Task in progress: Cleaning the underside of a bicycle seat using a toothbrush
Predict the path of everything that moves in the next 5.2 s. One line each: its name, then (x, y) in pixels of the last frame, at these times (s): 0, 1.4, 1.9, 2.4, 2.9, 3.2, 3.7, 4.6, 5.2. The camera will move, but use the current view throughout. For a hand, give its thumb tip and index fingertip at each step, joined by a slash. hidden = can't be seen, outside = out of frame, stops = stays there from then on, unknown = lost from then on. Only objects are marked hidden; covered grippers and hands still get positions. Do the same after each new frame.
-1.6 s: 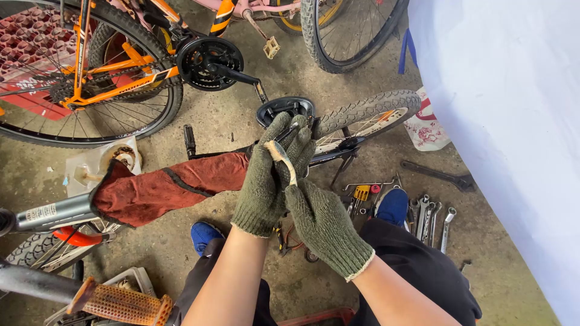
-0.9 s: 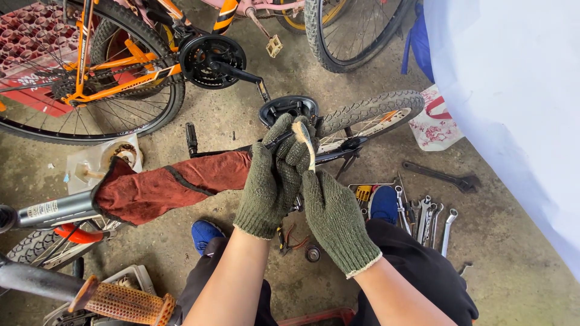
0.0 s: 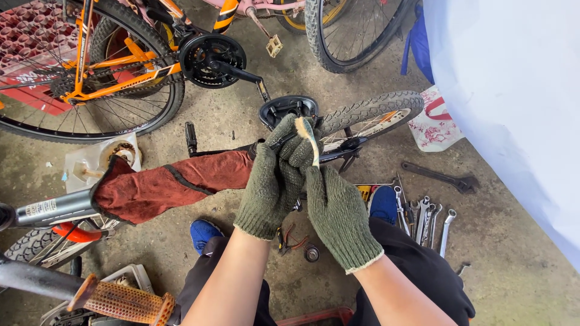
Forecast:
white and green toothbrush: (315, 152) (317, 162) (306, 169) (303, 169) (318, 156) (299, 169) (303, 167) (303, 164) (312, 150)
dark metal seat bolt: (283, 140) (281, 140) (286, 134) (281, 128) (288, 135) (281, 129) (277, 128) (268, 128) (274, 135)
left hand: (256, 143)/(285, 118) (255, 146)/(282, 118) (264, 139)/(287, 114) (271, 132)/(282, 110) (271, 142)/(285, 115) (277, 136)/(290, 111) (266, 134)/(279, 110) (246, 135)/(271, 111) (252, 140)/(280, 116)
right hand: (311, 178)/(314, 181) (313, 189)/(314, 192) (304, 196)/(308, 198) (298, 200)/(297, 208) (315, 185)/(312, 189) (295, 198)/(298, 187) (305, 194)/(308, 202) (302, 191)/(311, 200) (308, 180)/(311, 177)

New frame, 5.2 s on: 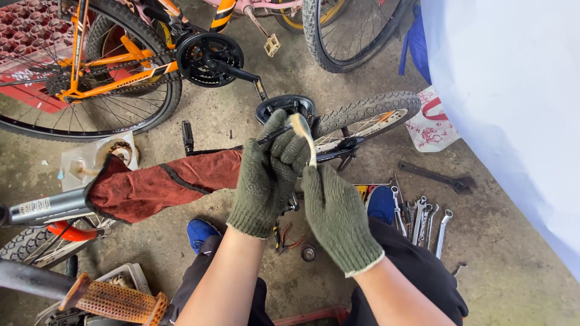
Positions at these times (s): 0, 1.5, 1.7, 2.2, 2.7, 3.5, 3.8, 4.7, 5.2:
white and green toothbrush: (312, 149) (300, 167) (324, 147) (308, 132) (373, 104) (380, 106) (383, 110) (386, 107) (385, 103)
black bicycle seat: (285, 108) (285, 108) (285, 108) (285, 108) (287, 131) (286, 130) (287, 130) (287, 136) (288, 141)
left hand: (251, 139)/(279, 115) (251, 138)/(264, 114) (291, 146)/(278, 120) (316, 157)/(308, 140) (302, 169)/(283, 171) (295, 152)/(292, 161) (296, 147)/(294, 160) (295, 152)/(294, 167) (293, 155)/(290, 163)
right hand: (308, 180)/(311, 176) (300, 192)/(311, 201) (308, 178)/(324, 157) (317, 165)/(318, 145) (347, 136)/(362, 129) (353, 136)/(358, 141) (356, 143)/(358, 139) (362, 142)/(362, 140) (353, 132)/(357, 134)

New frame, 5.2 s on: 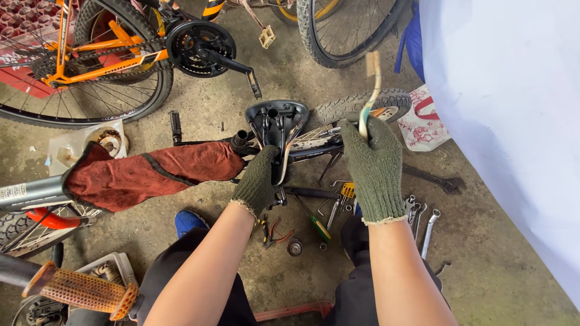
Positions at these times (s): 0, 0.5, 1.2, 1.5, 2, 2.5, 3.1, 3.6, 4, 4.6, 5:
white and green toothbrush: (374, 95) (372, 86) (365, 87) (363, 87) (362, 89) (356, 87) (341, 91) (334, 94) (338, 93) (339, 89) (330, 95)
black bicycle seat: (276, 132) (282, 118) (269, 115) (274, 114) (263, 111) (269, 119) (279, 123) (285, 122) (274, 118) (262, 116) (270, 121)
left hand: (284, 147)/(281, 156) (272, 153)/(285, 156) (276, 150)/(288, 153) (279, 150)/(291, 148) (278, 153)/(284, 152) (286, 158)/(293, 157) (276, 145)/(284, 147) (286, 153)/(280, 148) (283, 153)/(287, 147) (281, 156)/(286, 148) (282, 159)/(287, 151)
right hand: (341, 124)/(346, 126) (324, 113)/(335, 110) (328, 112)/(333, 111) (329, 113)/(331, 114) (336, 118)/(334, 129) (316, 119)/(322, 112) (310, 118)/(316, 125) (313, 121)/(323, 145) (316, 119)/(320, 139) (313, 119)/(320, 121) (309, 123)/(317, 126)

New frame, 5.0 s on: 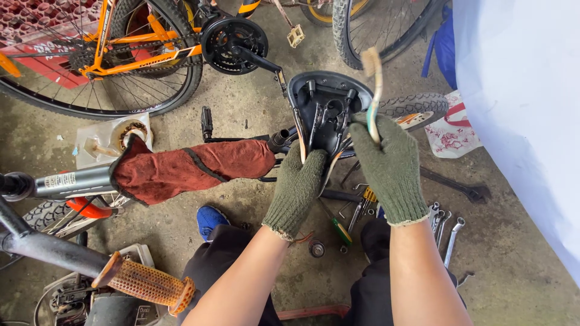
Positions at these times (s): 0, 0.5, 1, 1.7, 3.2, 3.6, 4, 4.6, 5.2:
white and green toothbrush: (376, 96) (366, 103) (367, 106) (364, 110) (361, 108) (360, 110) (359, 109) (365, 108) (353, 110)
black bicycle seat: (326, 119) (330, 120) (335, 124) (337, 124) (327, 120) (325, 119) (323, 122) (325, 124) (334, 124)
left hand: (318, 157)/(321, 150) (319, 157)/(320, 149) (321, 156)/(326, 156) (329, 152)/(322, 145) (318, 150)/(311, 146) (317, 150)/(312, 140) (316, 154)/(312, 149) (318, 161)/(320, 150) (331, 164)/(329, 151)
right hand: (352, 123)/(357, 127) (358, 143)/(366, 139) (354, 141)/(364, 125) (360, 147)/(366, 132) (343, 140)/(359, 128) (357, 139)/(358, 123) (345, 140)/(354, 133) (351, 142)/(359, 111) (347, 143)/(362, 108)

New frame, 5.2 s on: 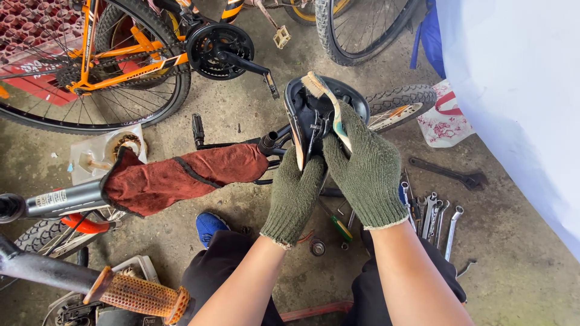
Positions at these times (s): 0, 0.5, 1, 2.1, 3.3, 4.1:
white and green toothbrush: (336, 109) (335, 106) (398, 100) (354, 136) (347, 175) (349, 174)
black bicycle seat: (319, 123) (320, 122) (312, 117) (316, 136) (316, 140) (319, 139)
left hand: (318, 163)/(317, 150) (318, 163)/(322, 150) (312, 152)/(301, 140) (306, 158)/(316, 143) (285, 140)/(296, 124) (301, 144)/(300, 122)
right hand: (333, 142)/(345, 106) (333, 139)/(345, 103) (340, 134)/(361, 135) (341, 152)/(329, 142) (345, 168)/(339, 138) (342, 172)/(336, 142)

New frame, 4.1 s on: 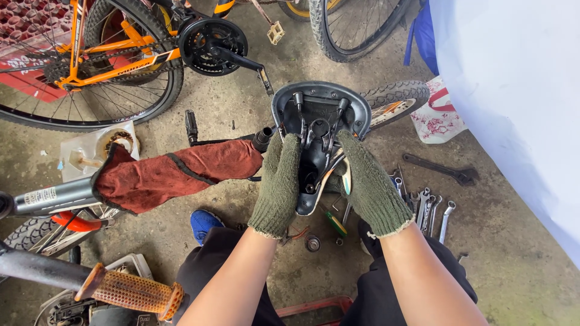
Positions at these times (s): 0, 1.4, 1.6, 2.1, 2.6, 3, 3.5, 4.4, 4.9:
white and green toothbrush: (347, 172) (342, 179) (341, 179) (342, 177) (343, 180) (344, 181) (345, 178) (382, 90) (372, 89)
black bicycle seat: (318, 137) (310, 136) (309, 137) (310, 137) (310, 136) (311, 139) (317, 133) (306, 111) (319, 115)
left hand: (300, 142)/(299, 119) (291, 142)/(303, 128) (292, 142)/(305, 129) (291, 143)/(306, 132) (292, 142)/(308, 134) (292, 141)/(309, 134) (321, 162)/(305, 130) (306, 145)/(293, 115) (315, 154)/(298, 120)
right hand: (341, 169)/(335, 140) (341, 173)/(335, 142) (341, 174)/(336, 142) (342, 173)/(336, 141) (339, 177)/(334, 141) (343, 138)/(327, 144) (340, 141)/(331, 141) (358, 120)/(358, 108) (342, 111)/(345, 111)

